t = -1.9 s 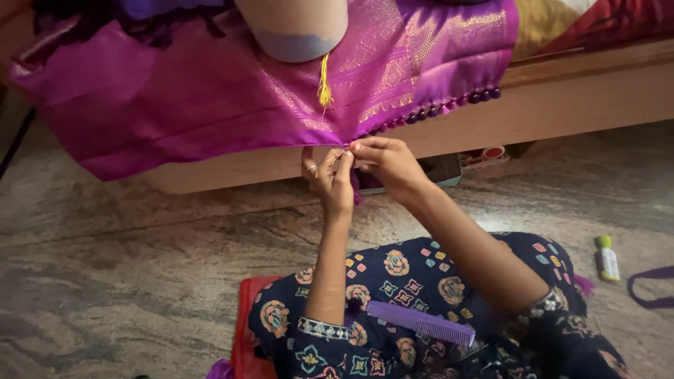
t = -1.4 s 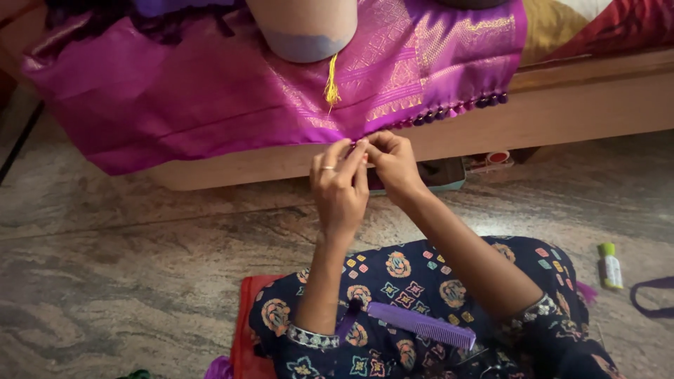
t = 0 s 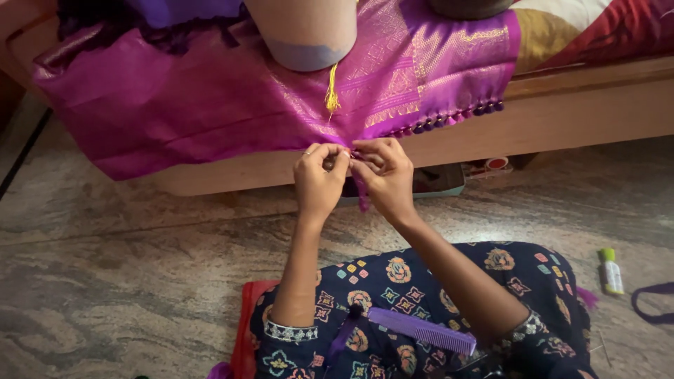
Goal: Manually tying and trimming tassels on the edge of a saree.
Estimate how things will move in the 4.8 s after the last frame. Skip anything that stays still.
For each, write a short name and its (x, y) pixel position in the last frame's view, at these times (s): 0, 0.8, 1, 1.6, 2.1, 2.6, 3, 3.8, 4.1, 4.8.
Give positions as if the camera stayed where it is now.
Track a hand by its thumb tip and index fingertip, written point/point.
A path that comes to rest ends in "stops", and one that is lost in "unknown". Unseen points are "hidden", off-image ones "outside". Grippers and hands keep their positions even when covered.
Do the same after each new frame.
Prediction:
black-handled metal scissors: hidden hidden hidden hidden hidden hidden hidden hidden (430, 368) (470, 361)
magenta silk thread bundle with needle: (361, 189) (361, 186) (358, 191) (355, 188) (358, 191) (358, 182) (366, 189) (363, 174) (368, 179) (378, 192)
left hand: (345, 149)/(343, 150) (335, 151)/(331, 154) (353, 151)/(352, 149) (342, 147)/(339, 146) (344, 144)/(342, 144) (335, 143)/(332, 146) (346, 138)/(355, 156) (361, 163)/(345, 146) (361, 143)/(350, 153) (338, 148)/(339, 149)
right hand: (353, 160)/(355, 146) (363, 157)/(364, 157) (363, 153)/(365, 154) (355, 145)/(354, 139) (360, 146)/(358, 144) (371, 140)/(372, 139) (369, 132)/(369, 133) (392, 258)/(391, 253) (471, 375)/(441, 351) outside/(472, 357)

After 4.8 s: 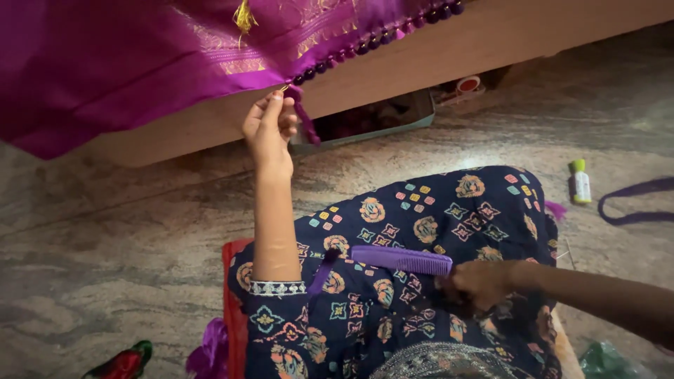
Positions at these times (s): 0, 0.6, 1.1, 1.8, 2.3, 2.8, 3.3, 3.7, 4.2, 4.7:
black-handled metal scissors: (442, 295) (380, 160) (367, 144) (369, 144) (387, 138) (390, 99) (381, 94) (391, 100) (376, 96) (354, 97)
magenta silk thread bundle with needle: (305, 120) (305, 120) (305, 120) (305, 120) (305, 120) (286, 145) (275, 141) (269, 121) (271, 151) (262, 131)
left hand: (276, 94)/(278, 95) (277, 102)/(279, 99) (279, 104)/(282, 103) (279, 106)/(283, 105) (283, 91)/(285, 86) (289, 104)/(301, 102) (289, 111)/(301, 109) (278, 91)/(288, 97) (282, 107)/(294, 105) (282, 113)/(294, 114)
right hand: (472, 314)/(445, 291) (408, 197)/(417, 202) (395, 174)/(409, 180) (392, 178)/(407, 182) (414, 169)/(427, 176) (426, 141)/(448, 115) (420, 128)/(435, 103) (426, 136)/(446, 109) (416, 129)/(438, 108) (391, 123)/(407, 103)

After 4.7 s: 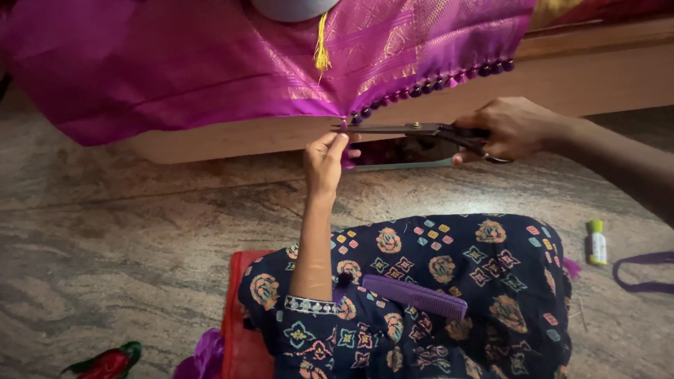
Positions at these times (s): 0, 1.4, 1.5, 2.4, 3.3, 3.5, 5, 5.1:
magenta silk thread bundle with needle: (347, 156) (355, 175) (357, 170) (366, 162) (410, 186) (425, 185) hidden (521, 200)
left hand: (343, 134)/(354, 137) (347, 136)/(359, 138) (347, 135)/(358, 137) (348, 141)/(361, 141) (385, 167)/(394, 167) (361, 160)/(368, 160) (347, 115)/(342, 117) (345, 114)/(342, 115)
right hand: (458, 163)/(471, 144) (465, 172)/(474, 148) (464, 170)/(469, 146) (422, 276)/(421, 259) (421, 224)/(419, 219) (451, 222)/(453, 218) (418, 185)/(425, 178) (393, 162)/(397, 159)

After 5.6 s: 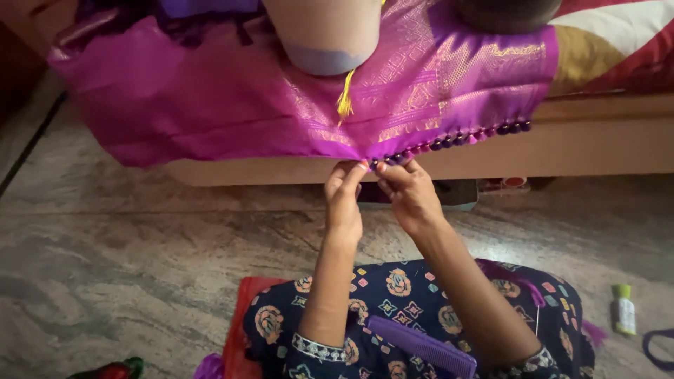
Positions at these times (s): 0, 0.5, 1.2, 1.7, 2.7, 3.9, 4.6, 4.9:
magenta silk thread bundle with needle: (518, 279) (518, 279) (518, 279) (518, 279) (518, 279) (500, 275) (360, 235) (359, 228)
left hand: (360, 165)/(361, 162) (350, 153)/(353, 146) (349, 149)/(354, 145) (365, 150)/(367, 148) (352, 145)/(382, 131) (334, 165)/(338, 155) (348, 156)/(349, 162) (346, 157)/(351, 162)
right hand: (386, 166)/(391, 157) (376, 154)/(371, 154) (382, 157)/(387, 150) (403, 154)/(405, 147) (428, 196)/(430, 186) (506, 284)/(503, 277) (361, 178)/(358, 174) (359, 169)/(359, 164)

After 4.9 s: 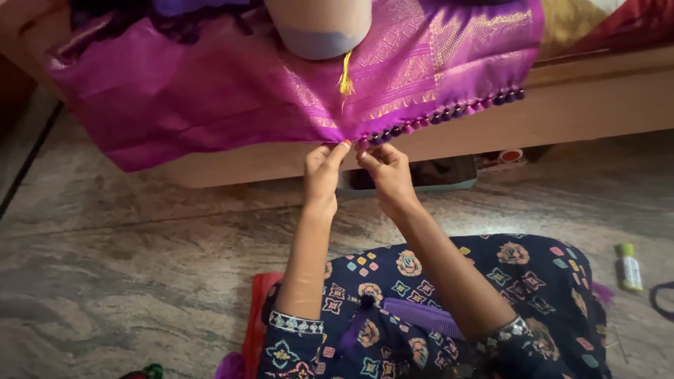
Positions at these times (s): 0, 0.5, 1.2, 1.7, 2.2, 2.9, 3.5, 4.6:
magenta silk thread bundle with needle: (368, 203) (366, 191) (364, 192) (368, 181) (371, 190) (371, 185) (368, 186) (351, 192)
right hand: (360, 154)/(359, 150) (360, 153)/(358, 147) (359, 153)/(357, 147) (361, 151)/(357, 149) (361, 151)/(357, 149) (363, 154)/(362, 151) (362, 154)/(360, 151) (364, 153)/(379, 143)

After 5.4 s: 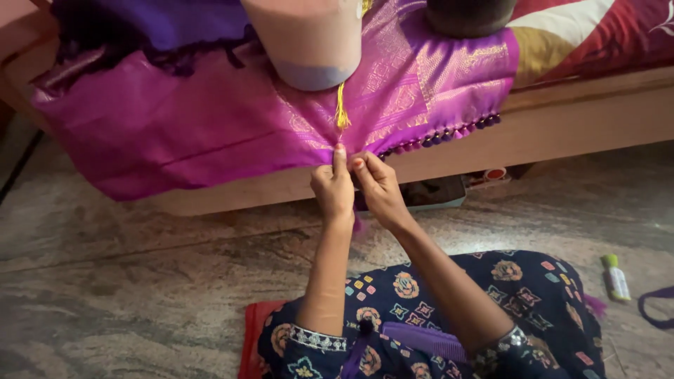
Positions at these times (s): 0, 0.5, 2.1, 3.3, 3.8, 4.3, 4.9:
magenta silk thread bundle with needle: (357, 216) (357, 227) (365, 129) (373, 94) (366, 202) (362, 214) (356, 166)
left hand: (339, 145)/(347, 177) (339, 147)/(349, 176) (349, 166)/(366, 154) (354, 162)/(359, 153) (351, 158)/(341, 159) (352, 167)/(341, 177) (347, 159)/(353, 164)
right hand: (356, 161)/(350, 170) (357, 166)/(349, 174) (385, 33)/(372, 42) unknown

